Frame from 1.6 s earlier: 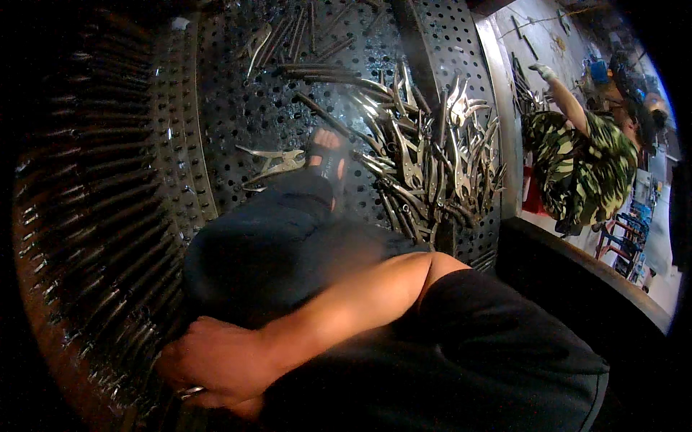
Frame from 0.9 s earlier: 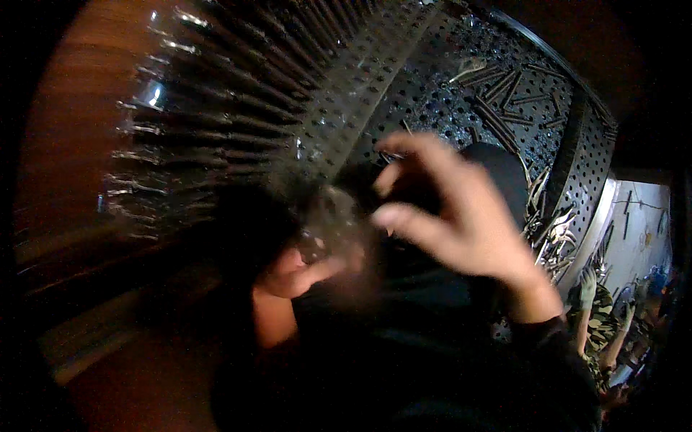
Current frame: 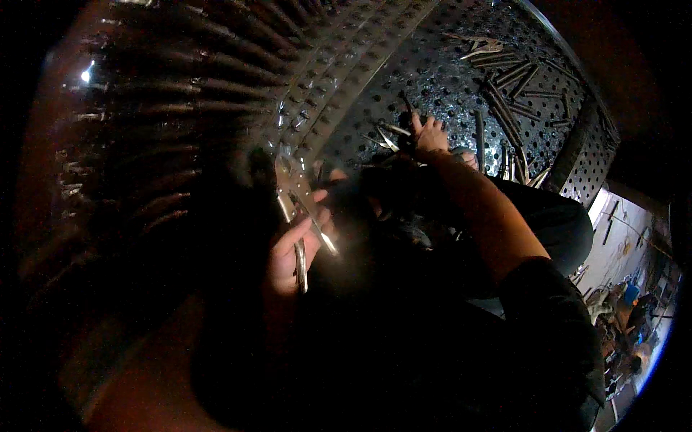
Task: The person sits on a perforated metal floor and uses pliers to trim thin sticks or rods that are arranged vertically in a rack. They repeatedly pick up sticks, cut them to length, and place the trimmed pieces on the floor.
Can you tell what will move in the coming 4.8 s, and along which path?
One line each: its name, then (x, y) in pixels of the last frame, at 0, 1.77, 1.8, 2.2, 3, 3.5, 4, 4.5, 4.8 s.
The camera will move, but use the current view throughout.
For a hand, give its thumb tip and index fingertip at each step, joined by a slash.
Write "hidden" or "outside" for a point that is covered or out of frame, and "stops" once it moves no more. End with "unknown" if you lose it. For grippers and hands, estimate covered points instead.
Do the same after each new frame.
silver locking pliers: (294, 205) (323, 190) (325, 185) (320, 187) (237, 166) (263, 129) (255, 130) (265, 128) (276, 126)
dark metal tube: (411, 113) (384, 191) (389, 184) (434, 122) hidden hidden hidden hidden hidden
left hand: (304, 216)/(321, 192) (338, 226)/(341, 193) (336, 225)/(339, 189) (329, 204)/(334, 173) (256, 145)/(257, 136) (148, 136)/(128, 120) (116, 94)/(87, 100) (114, 86)/(90, 90) (99, 90)/(93, 88)
right hand: (417, 131)/(416, 111) (402, 174)/(369, 145) (403, 171)/(375, 140) (435, 137)/(444, 133) (272, 221)/(231, 139) (302, 195)/(268, 142) (291, 205)/(254, 150) (310, 187)/(271, 142) (318, 176)/(289, 139)

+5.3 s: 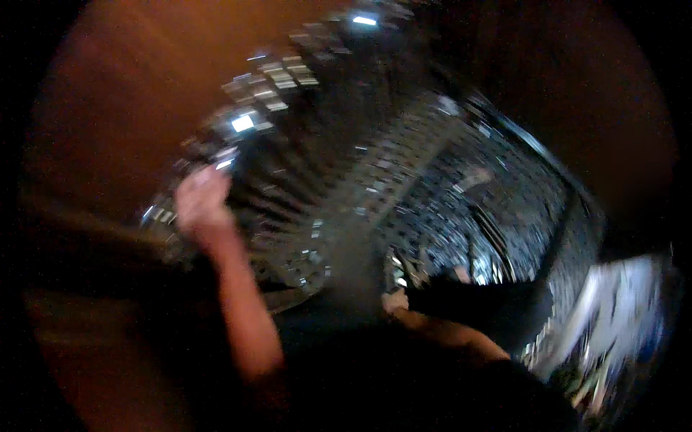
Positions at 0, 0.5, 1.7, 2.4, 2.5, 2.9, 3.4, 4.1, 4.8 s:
left hand: (211, 177)/(212, 171) (191, 171)/(193, 167) (192, 162)/(198, 158) (186, 174)/(185, 170) (183, 176)/(187, 172) (175, 178)/(187, 171) (184, 178)/(193, 174) (180, 177)/(190, 168) (190, 183)/(201, 174)
right hand: (386, 290)/(396, 287) (361, 277)/(370, 276) (446, 383)/(441, 389) (433, 372)/(435, 374) (435, 372)/(441, 373) (440, 368)/(450, 365) (437, 367)/(451, 367) (438, 372)/(454, 369) (469, 359)/(483, 357)

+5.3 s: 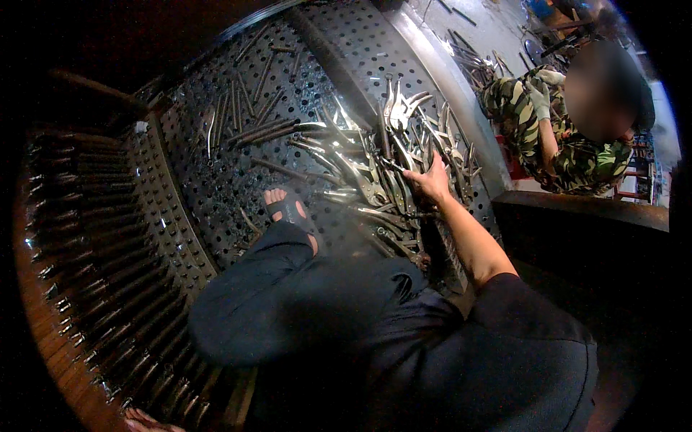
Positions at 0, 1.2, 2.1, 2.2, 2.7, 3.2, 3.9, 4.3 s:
silver locking pliers with ring screw: (422, 167) (394, 215) (162, 362) (162, 381) (160, 427) (137, 397) (141, 356) (158, 375)
left hand: (124, 419)/(121, 408) (131, 422)/(128, 414) (192, 379)/(139, 375) (193, 377)/(137, 364) (158, 413)/(137, 388) (136, 403)/(129, 381) (161, 365)/(154, 342) (157, 369)/(174, 356)
right hand: (408, 173)/(436, 148) (404, 142)/(392, 155) (127, 250)/(125, 279) (122, 287)/(124, 310) (148, 345)/(153, 349) (196, 332)/(177, 315) (185, 335)/(193, 331) (208, 357)/(202, 345)

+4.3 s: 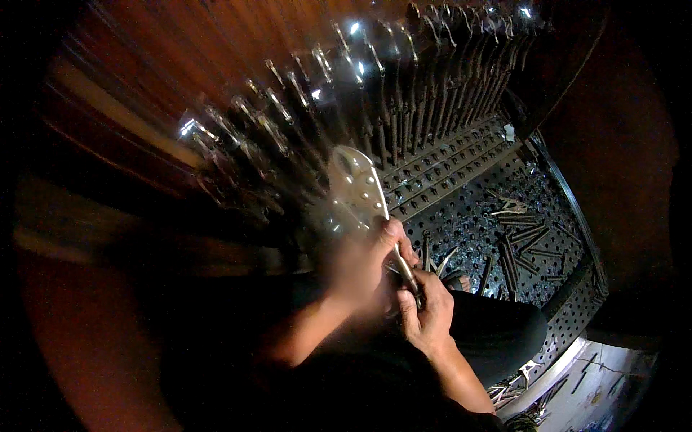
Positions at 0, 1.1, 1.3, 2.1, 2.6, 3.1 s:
silver locking pliers with ring screw: (365, 205) (376, 207) (383, 211) (384, 220) (381, 222) (392, 222)
left hand: (393, 223)/(405, 248) (404, 227)/(410, 241) (410, 231)/(412, 258) (398, 243)/(413, 261) (407, 242)/(410, 264) (418, 272)/(408, 274)
right hand: (404, 289)/(412, 279) (412, 289)/(416, 286) (420, 286)/(417, 286) (405, 307)/(411, 301) (404, 313)/(414, 310) (422, 292)/(426, 289)

